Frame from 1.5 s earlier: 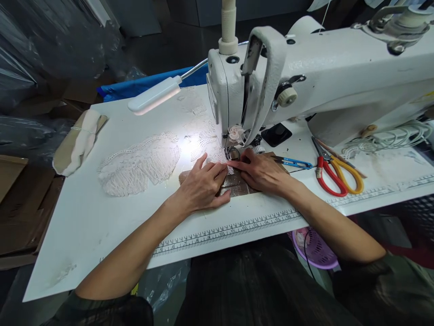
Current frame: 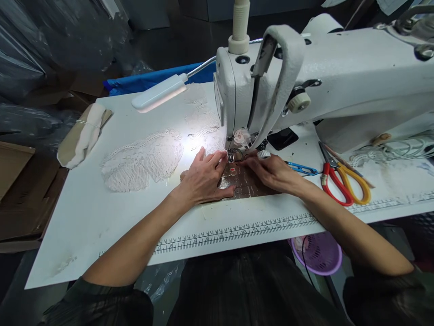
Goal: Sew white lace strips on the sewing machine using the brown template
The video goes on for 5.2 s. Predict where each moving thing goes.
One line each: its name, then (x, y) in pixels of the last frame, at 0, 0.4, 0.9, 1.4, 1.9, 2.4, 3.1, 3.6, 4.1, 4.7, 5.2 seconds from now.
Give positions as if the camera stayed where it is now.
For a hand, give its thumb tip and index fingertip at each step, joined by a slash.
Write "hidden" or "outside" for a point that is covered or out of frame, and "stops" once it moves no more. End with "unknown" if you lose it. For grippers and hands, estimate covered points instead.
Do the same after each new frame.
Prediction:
white lace piece: hidden hidden hidden (166, 162) (165, 166) (223, 192) (229, 204) (235, 181) (232, 190) (216, 192) (217, 191)
left hand: (236, 188)/(232, 161) (236, 188)/(232, 158) (234, 181)/(227, 148) (172, 156)/(165, 160) (164, 167)/(167, 176) (205, 174)/(206, 169) (225, 212)/(216, 209) (211, 178)/(207, 167) (226, 198)/(222, 178) (214, 188)/(203, 167) (216, 187)/(204, 168)
right hand: (247, 161)/(244, 170) (244, 167)/(239, 161) (247, 171)/(242, 158) (246, 175)/(241, 162) (247, 171)/(241, 160) (250, 168)/(240, 162) (240, 206)/(238, 204) (249, 169)/(256, 173) (228, 176)/(230, 177) (237, 184)/(224, 179) (240, 183)/(227, 180)

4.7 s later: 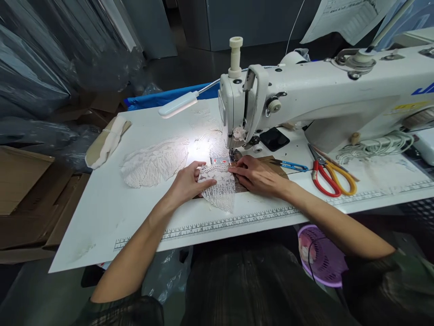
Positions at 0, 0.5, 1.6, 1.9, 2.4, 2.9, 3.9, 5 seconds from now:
left hand: (218, 182)/(208, 165) (219, 180)/(209, 166) (218, 180)/(208, 166) (216, 176)/(206, 163) (213, 179)/(206, 165) (214, 180)/(205, 164) (225, 171)/(222, 165) (228, 169)/(222, 153)
right hand: (237, 177)/(226, 175) (240, 177)/(229, 175) (242, 188)/(229, 185) (242, 188)/(229, 186) (241, 188)/(229, 186) (240, 189)/(229, 186) (225, 166)/(226, 163) (229, 167)/(227, 157)

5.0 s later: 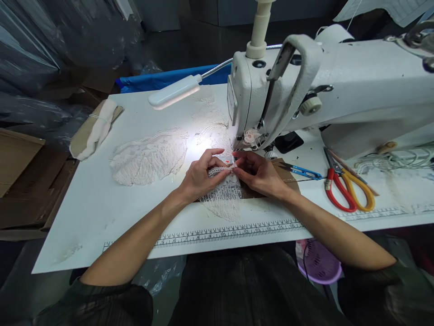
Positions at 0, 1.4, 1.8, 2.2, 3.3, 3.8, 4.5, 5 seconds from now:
white lace piece: (224, 190) (226, 191) (229, 191) (233, 189) (231, 190) (232, 190) (230, 183) (230, 180)
left hand: (231, 173)/(225, 154) (226, 167)/(229, 162) (228, 176)/(233, 175) (232, 187)/(234, 171) (232, 192)/(235, 172) (233, 186)/(234, 170) (232, 177)/(233, 163) (233, 179)/(236, 162)
right hand: (233, 172)/(231, 158) (249, 195)/(234, 193) (247, 197)/(234, 194) (254, 184)/(242, 183) (251, 195)/(238, 194) (247, 189)/(233, 186) (245, 181)/(233, 176) (245, 180)/(234, 176)

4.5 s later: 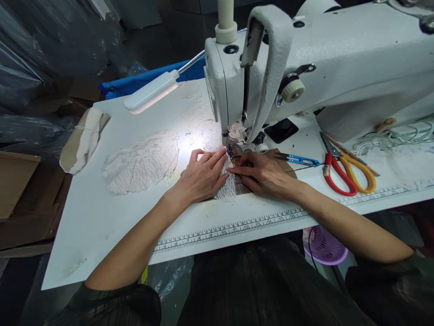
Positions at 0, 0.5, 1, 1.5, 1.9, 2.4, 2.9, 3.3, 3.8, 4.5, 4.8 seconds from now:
white lace piece: (226, 180) (226, 177) (225, 177) (224, 176) (226, 173) (226, 174) (227, 176) (225, 174) (227, 172) (217, 166) (222, 168)
left hand: (227, 174)/(227, 159) (228, 176)/(230, 158) (228, 176)/(232, 158) (227, 175)/(232, 156) (228, 175)/(232, 157) (228, 175)/(232, 157) (229, 175)/(228, 158) (229, 176)/(231, 168) (231, 170)/(229, 158) (209, 140)/(212, 140) (230, 187)/(226, 182)
right hand: (241, 176)/(229, 173) (241, 176)/(229, 173) (240, 176)/(229, 172) (240, 177)/(229, 173) (242, 178)/(229, 174) (242, 177)/(230, 173) (243, 178)/(229, 172) (242, 178)/(229, 172) (239, 171)/(230, 165) (251, 170)/(240, 160) (251, 170)/(239, 160)

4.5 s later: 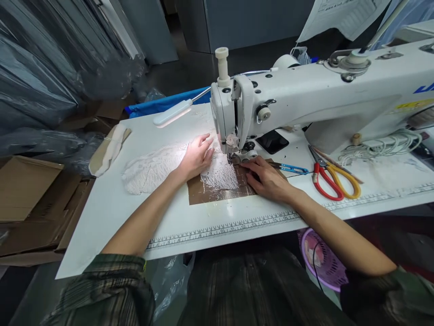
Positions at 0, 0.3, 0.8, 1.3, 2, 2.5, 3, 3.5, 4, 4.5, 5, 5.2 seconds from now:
white lace piece: (219, 171) (223, 173) (222, 171) (222, 175) (223, 171) (223, 171) (224, 169) (223, 169) (224, 168) (221, 163) (220, 160) (219, 158)
left hand: (212, 150)/(215, 150) (229, 189)/(226, 185) (229, 182)/(226, 176) (222, 171)/(225, 168) (227, 186)/(229, 188) (228, 184)/(229, 185) (232, 187)/(233, 187) (231, 186)/(231, 188) (231, 192)/(232, 188) (228, 190)/(231, 186) (228, 188)/(231, 178) (228, 187)/(231, 176)
right hand: (248, 175)/(239, 167) (248, 175)/(237, 167) (234, 182)/(231, 177) (237, 191)/(227, 189) (241, 197)/(233, 197) (241, 176)/(229, 168) (243, 178)/(231, 175) (243, 179)/(231, 177) (242, 181)/(231, 179) (240, 179)/(230, 175) (238, 175)/(230, 169) (239, 176)/(230, 170)

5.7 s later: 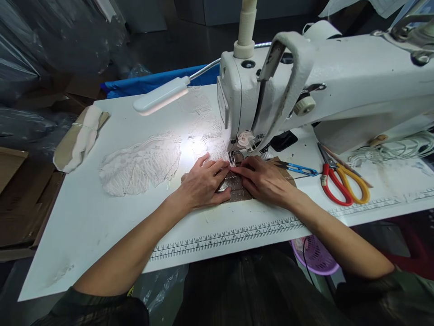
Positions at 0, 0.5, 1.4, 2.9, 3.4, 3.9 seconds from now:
white lace piece: (218, 152) (217, 148) (214, 142) hidden hidden hidden
white lace piece: hidden hidden hidden (189, 173) (210, 194) (244, 231)
left hand: (231, 189)/(233, 172) (231, 183)/(233, 166) (225, 170)/(223, 150) (187, 178)/(186, 186) (245, 221)/(239, 198) (236, 233)/(239, 218)
right hand: (242, 177)/(230, 170) (243, 174)/(231, 166) (252, 166)/(246, 164) unknown

